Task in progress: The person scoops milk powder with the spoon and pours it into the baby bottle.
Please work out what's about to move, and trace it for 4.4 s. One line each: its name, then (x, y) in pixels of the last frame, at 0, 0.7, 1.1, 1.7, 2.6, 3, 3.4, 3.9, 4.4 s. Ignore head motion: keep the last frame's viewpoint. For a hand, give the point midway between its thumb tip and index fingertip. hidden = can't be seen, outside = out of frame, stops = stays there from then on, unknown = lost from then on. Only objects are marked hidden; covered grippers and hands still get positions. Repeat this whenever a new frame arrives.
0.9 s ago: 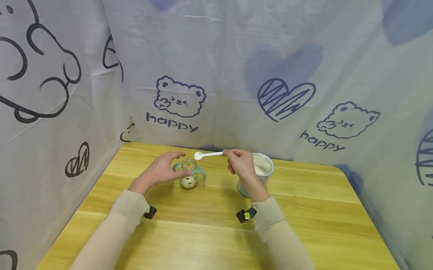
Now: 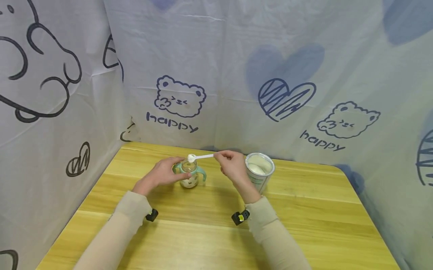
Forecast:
white plastic measuring spoon: (201, 157) (200, 158) (199, 159) (197, 161) (197, 162) stops
right hand: (213, 154) (211, 155) (209, 156) (206, 161) (206, 164) (206, 165) stops

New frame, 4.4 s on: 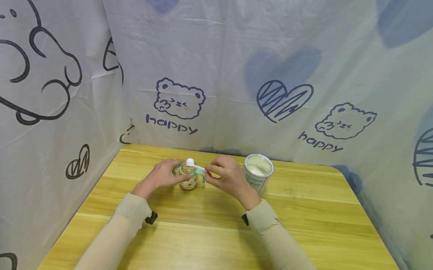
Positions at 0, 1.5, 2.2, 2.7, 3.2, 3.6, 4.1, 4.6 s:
white plastic measuring spoon: (195, 166) (204, 159) (233, 154) (253, 158) (264, 161) (267, 163) stops
left hand: (188, 166) (188, 166) (198, 161) (211, 159) (226, 159) (240, 160) (248, 163) (251, 163)
right hand: (205, 169) (218, 157) (246, 152) (265, 157) (275, 161) (278, 162) (279, 164) (273, 163)

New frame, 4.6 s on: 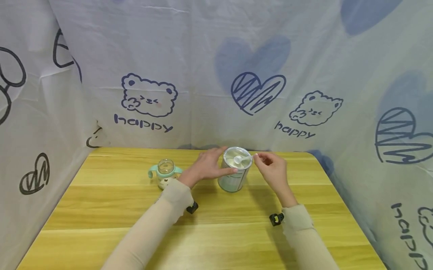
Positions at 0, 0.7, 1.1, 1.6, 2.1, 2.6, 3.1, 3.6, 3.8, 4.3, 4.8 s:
right hand: (251, 155) (244, 156) (241, 159) (240, 162) (241, 163) (242, 162) (249, 156) (251, 153) (252, 153) (253, 153) (256, 151)

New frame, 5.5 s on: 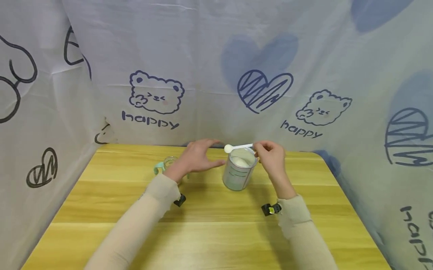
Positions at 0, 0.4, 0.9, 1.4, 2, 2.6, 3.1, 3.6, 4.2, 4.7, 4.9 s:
white plastic measuring spoon: (237, 147) (224, 145) (205, 144) (192, 147) (181, 153) (180, 154) (179, 156) (178, 157) (177, 159) stops
left hand: (221, 150) (204, 148) (186, 151) (174, 155) (169, 163) stops
right hand: (251, 145) (237, 142) (218, 140) (205, 142) (194, 147) (191, 148) (190, 151) (189, 153) (188, 158) (186, 161) (185, 161)

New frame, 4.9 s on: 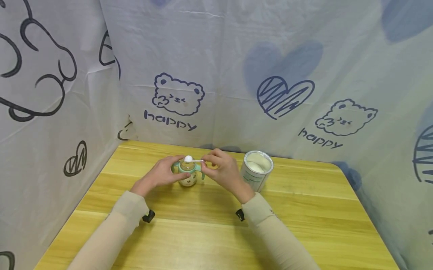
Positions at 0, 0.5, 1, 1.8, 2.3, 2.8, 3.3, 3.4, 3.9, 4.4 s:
white plastic measuring spoon: (194, 160) (192, 162) (192, 163) (194, 159) (202, 154) (218, 149) (240, 149) (244, 150) (259, 152) (266, 154)
left hand: (188, 163) (188, 163) (188, 163) (188, 163) (188, 163) (193, 156) (211, 154) (215, 154) (231, 153) (242, 156)
right hand: (202, 161) (200, 165) (200, 165) (205, 160) (214, 151) (231, 146) (253, 148) (257, 148) (271, 151) (278, 153)

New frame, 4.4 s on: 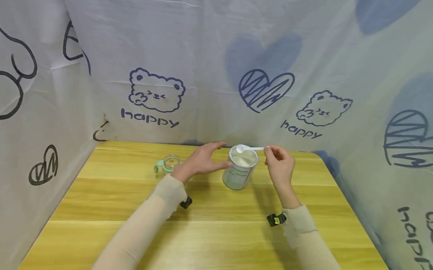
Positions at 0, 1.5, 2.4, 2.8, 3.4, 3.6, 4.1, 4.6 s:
white plastic measuring spoon: (250, 149) (246, 159) (242, 162) (242, 164) (244, 163) (245, 163) (247, 160) (247, 157)
left hand: (227, 152) (236, 154) stops
right hand: (262, 147) (252, 156) (245, 162) (243, 161) (247, 162) (248, 162) (255, 158) (258, 156)

